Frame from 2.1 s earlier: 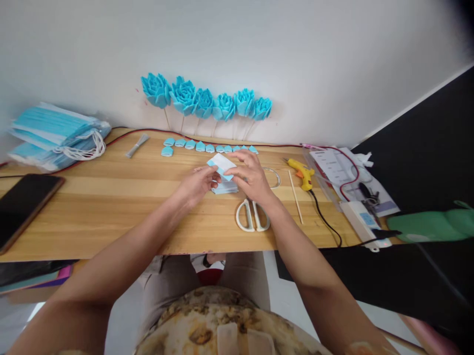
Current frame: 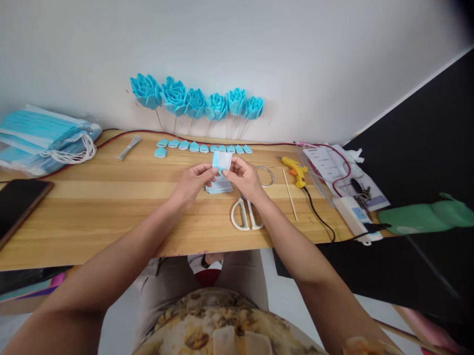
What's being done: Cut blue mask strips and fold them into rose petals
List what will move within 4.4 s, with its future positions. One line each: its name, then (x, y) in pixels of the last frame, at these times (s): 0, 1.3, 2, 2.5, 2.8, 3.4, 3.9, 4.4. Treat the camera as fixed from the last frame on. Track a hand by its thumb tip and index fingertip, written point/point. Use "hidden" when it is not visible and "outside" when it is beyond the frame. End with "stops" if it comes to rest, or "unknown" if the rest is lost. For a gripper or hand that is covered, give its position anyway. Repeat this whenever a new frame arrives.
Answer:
small blue and white mask fabric piece: (221, 162) (221, 178) (221, 179) (221, 174) (222, 172) (224, 168) (222, 172) (220, 169)
left hand: (219, 170)/(217, 174) (220, 174)/(216, 184) (222, 172)/(216, 183) (219, 171)/(214, 181) (216, 168)/(214, 181) (220, 171)/(215, 180) (224, 176)/(217, 183) (223, 174)/(215, 179)
right hand: (222, 173)/(221, 164) (226, 173)/(224, 172) (228, 172)/(221, 171) (222, 171)/(225, 177) (222, 173)/(225, 175) (225, 169)/(229, 174) (221, 172)/(223, 176) (221, 172)/(226, 178)

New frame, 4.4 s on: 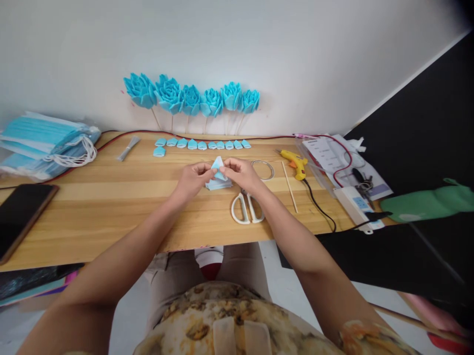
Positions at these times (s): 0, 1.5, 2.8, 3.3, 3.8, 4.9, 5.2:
right hand: (219, 168)/(224, 174) (218, 169)/(220, 166) (220, 170)/(214, 160) (218, 170)/(218, 169) (222, 167)/(213, 167) stops

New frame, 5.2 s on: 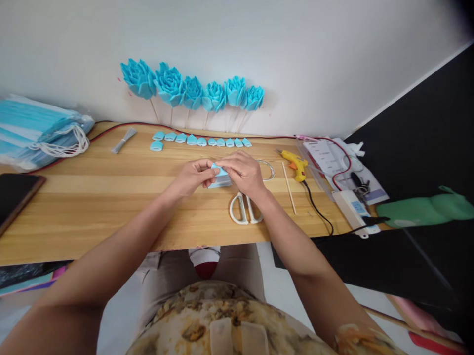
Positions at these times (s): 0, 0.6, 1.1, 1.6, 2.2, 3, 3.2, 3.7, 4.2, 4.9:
left hand: (222, 171)/(214, 174) (222, 167)/(213, 172) (218, 165)/(212, 171) (216, 164)/(212, 169) (216, 163)/(211, 169) (219, 166)/(213, 170) stops
right hand: (224, 165)/(213, 166) (229, 155)/(220, 151) (226, 157)/(222, 168) (220, 165)/(223, 169) (220, 165)/(219, 166) (218, 168)/(220, 172) (218, 169)/(219, 171) (222, 160)/(224, 167) (221, 164)/(224, 169) (219, 166)/(224, 168)

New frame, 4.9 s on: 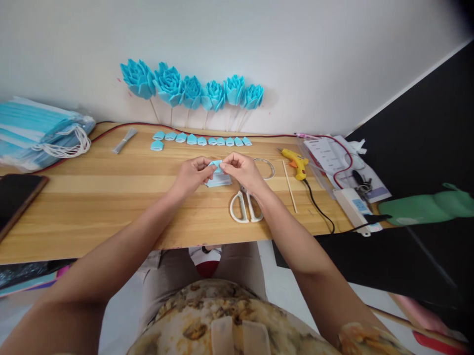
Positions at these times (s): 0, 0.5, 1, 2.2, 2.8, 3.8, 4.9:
left hand: (220, 167)/(213, 170) (222, 167)/(215, 170) (220, 166)/(215, 168) (223, 170)/(215, 174) (218, 164)/(215, 169) (215, 163)/(212, 168) (212, 159)/(209, 166)
right hand: (219, 165)/(224, 167) (220, 164)/(224, 166) (220, 162)/(223, 168) (219, 162)/(222, 169) (220, 163)/(224, 168) (219, 163)/(223, 170) (226, 157)/(220, 158)

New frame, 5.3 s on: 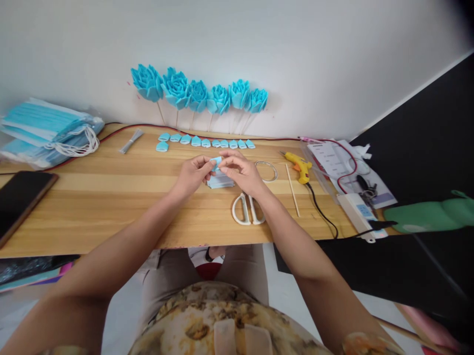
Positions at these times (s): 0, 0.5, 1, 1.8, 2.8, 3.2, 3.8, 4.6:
small blue and white mask fabric piece: (216, 164) (217, 165) (220, 166) (220, 168) (217, 164) (217, 164) (219, 169) (225, 175)
left hand: (219, 161)/(215, 167) (221, 163)/(216, 169) (224, 166)/(219, 171) (223, 168)/(216, 171) (217, 165)/(213, 169) (217, 166)/(214, 170) (222, 168)/(217, 173) (229, 176)/(222, 179)
right hand: (221, 169)/(218, 168) (221, 168)/(220, 168) (223, 167)/(222, 157) (226, 161)/(228, 172) (252, 175)/(250, 180) (246, 180)/(244, 181) (252, 179)/(250, 180) (235, 172)/(228, 172)

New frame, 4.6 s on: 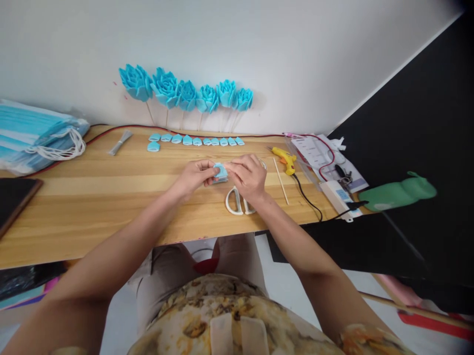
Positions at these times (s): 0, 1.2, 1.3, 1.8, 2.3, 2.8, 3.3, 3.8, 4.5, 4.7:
small blue and white mask fabric piece: (219, 170) (218, 168) (218, 168) (214, 167) (215, 167) (214, 160) (218, 163) (216, 158) (217, 159) (220, 162)
right hand: (228, 166)/(221, 167) (227, 166)/(220, 168) (225, 167)/(219, 168) (233, 169)/(215, 164) (219, 168)/(208, 157) (219, 163)/(213, 150) (219, 164)/(215, 151) (222, 159)/(218, 148) (222, 159)/(216, 150) (218, 164)/(215, 151)

